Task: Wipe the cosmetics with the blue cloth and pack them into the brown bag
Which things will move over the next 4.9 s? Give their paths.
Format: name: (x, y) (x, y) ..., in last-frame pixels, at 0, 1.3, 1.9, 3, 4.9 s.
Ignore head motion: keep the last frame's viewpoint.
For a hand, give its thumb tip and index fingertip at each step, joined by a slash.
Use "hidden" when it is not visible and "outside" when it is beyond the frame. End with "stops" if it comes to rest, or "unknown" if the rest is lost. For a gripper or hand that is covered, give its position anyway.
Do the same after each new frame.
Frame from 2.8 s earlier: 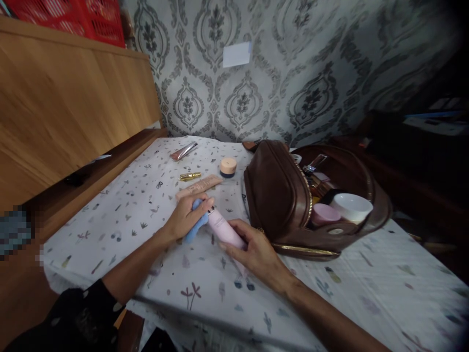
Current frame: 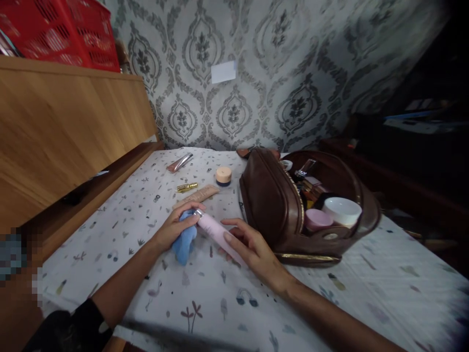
blue cloth: (185, 240) (191, 244) (199, 231) (253, 201) (272, 194)
pink tube with silver cap: (218, 235) (222, 249) (229, 228) (374, 237) (301, 163)
left hand: (201, 214)/(203, 209) (206, 210)/(202, 222) (221, 194)/(210, 207) (288, 130)/(270, 157) (277, 191)/(291, 192)
right hand: (222, 234)/(218, 226) (219, 262)/(216, 239) (242, 244)/(219, 237) (420, 230)/(321, 221) (296, 164)/(297, 156)

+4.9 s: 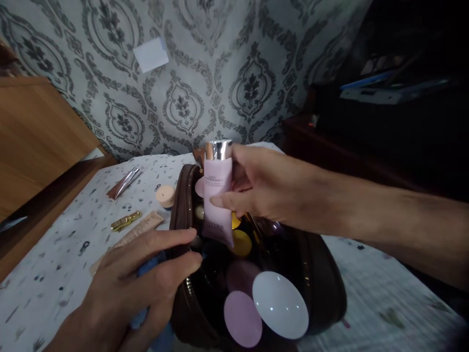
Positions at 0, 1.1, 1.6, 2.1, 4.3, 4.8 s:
blue cloth: (147, 293) (149, 316) (150, 316) (152, 317) (157, 312) (151, 311)
pink tube with silver cap: (218, 194) (208, 222) (204, 221) (200, 219) stops
left hand: (165, 274)/(194, 262) (163, 270)/(197, 259) (164, 277)/(198, 264) (166, 279)/(197, 265) (173, 290)/(209, 289) (170, 280)/(206, 274)
right hand: (211, 197)/(213, 183) (217, 240)/(205, 211) unknown

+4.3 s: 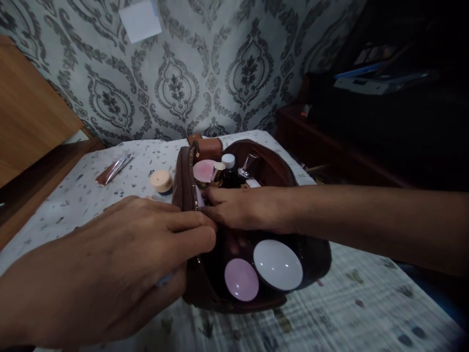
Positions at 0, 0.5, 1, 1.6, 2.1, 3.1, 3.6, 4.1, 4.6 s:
blue cloth: (166, 280) (160, 278) (161, 246) (161, 255) (110, 237) (88, 347) (111, 319) (82, 306) (93, 329)
pink tube with silver cap: (200, 199) (200, 199) (204, 214) (204, 214) hidden hidden hidden hidden hidden
small gold cosmetic tube: (118, 207) (118, 207) (118, 207) (118, 207) (119, 206) (133, 273) (133, 292) (122, 284) (117, 287)
left hand: (179, 261)/(214, 258) (176, 251)/(210, 246) (184, 201)/(188, 187) (176, 214)/(186, 201) (106, 205)/(115, 198) (114, 285)/(132, 273) (130, 261)/(144, 259) (102, 244)/(122, 248) (110, 265)/(120, 272)
right hand: (197, 216)/(200, 225) (205, 208)/(214, 215) (273, 155)/(262, 140) (267, 160)/(257, 150) unknown

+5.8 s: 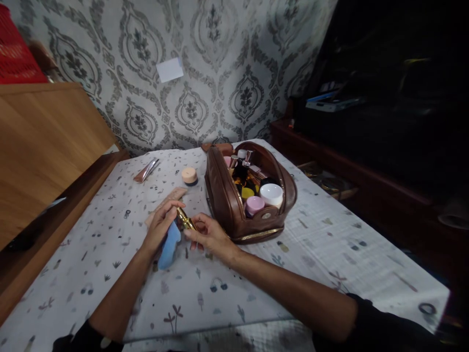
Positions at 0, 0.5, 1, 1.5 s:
small gold cosmetic tube: (185, 220) (189, 220) (185, 224) (185, 230)
left hand: (179, 206)/(184, 208) (179, 207)/(180, 208) (179, 208)/(179, 213) (183, 210)/(180, 225)

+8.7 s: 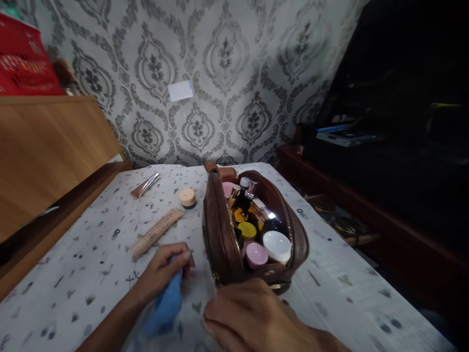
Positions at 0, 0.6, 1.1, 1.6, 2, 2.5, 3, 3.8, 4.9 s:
blue cloth: (166, 303) (174, 223) (176, 225) (163, 270) (146, 280) (130, 327) (158, 320) (176, 263) hidden
peach and dark blue jar: (188, 198) (188, 197) (189, 198) (176, 250) (173, 268) (166, 294) (172, 275) hidden (250, 220)
left hand: (192, 251)/(189, 272) (188, 197)/(185, 188) (194, 199)/(188, 192) (175, 246)/(171, 229) (143, 246)/(155, 242) (171, 244)/(171, 262) (157, 243)/(172, 252) (188, 235)/(198, 227) unknown

